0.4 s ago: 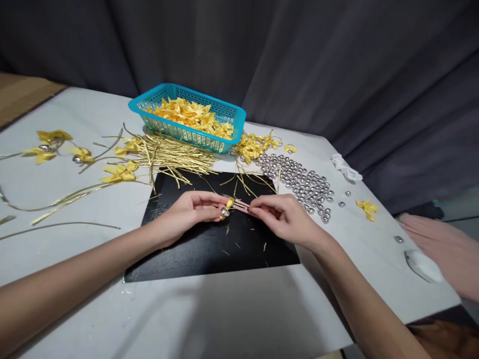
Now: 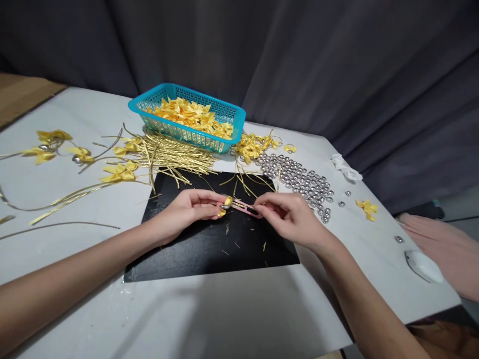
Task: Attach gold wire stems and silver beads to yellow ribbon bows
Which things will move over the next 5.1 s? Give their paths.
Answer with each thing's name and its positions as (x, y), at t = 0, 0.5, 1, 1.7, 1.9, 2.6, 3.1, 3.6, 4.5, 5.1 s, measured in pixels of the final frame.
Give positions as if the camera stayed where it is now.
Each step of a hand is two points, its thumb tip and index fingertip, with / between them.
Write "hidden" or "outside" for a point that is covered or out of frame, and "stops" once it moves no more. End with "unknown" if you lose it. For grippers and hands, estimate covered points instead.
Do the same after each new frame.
yellow ribbon bow with silver bead: (225, 206) (228, 210) (231, 207) (231, 214) (230, 212) (225, 207) (224, 206) (231, 215) (229, 219) (219, 217)
left hand: (227, 212)/(229, 202) (234, 219)/(232, 210) (233, 217)/(234, 211) (230, 218)/(235, 208) (231, 217)/(234, 209) (231, 205)/(228, 204) (231, 206)/(224, 211) (233, 215)/(230, 215) (231, 217)/(228, 214) (138, 246)/(154, 246)
right hand: (256, 210)/(255, 217) (233, 217)/(228, 210) (230, 221)/(221, 217) (230, 215)/(231, 214) (231, 216)/(233, 214) (236, 213)/(250, 229) (233, 219)/(227, 217) (237, 209)/(236, 203) (230, 214)/(237, 212) (218, 224)/(231, 214)

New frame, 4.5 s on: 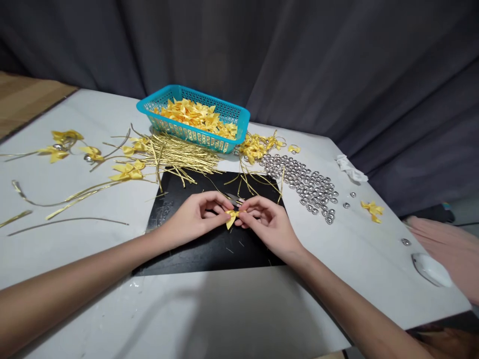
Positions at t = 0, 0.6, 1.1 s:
yellow ribbon bow with silver bead: (232, 217) (223, 216) (222, 215)
left hand: (234, 216)/(231, 213) (146, 242)/(162, 242) unknown
right hand: (234, 213)/(240, 212) (222, 223)/(234, 213) (222, 222)/(233, 213)

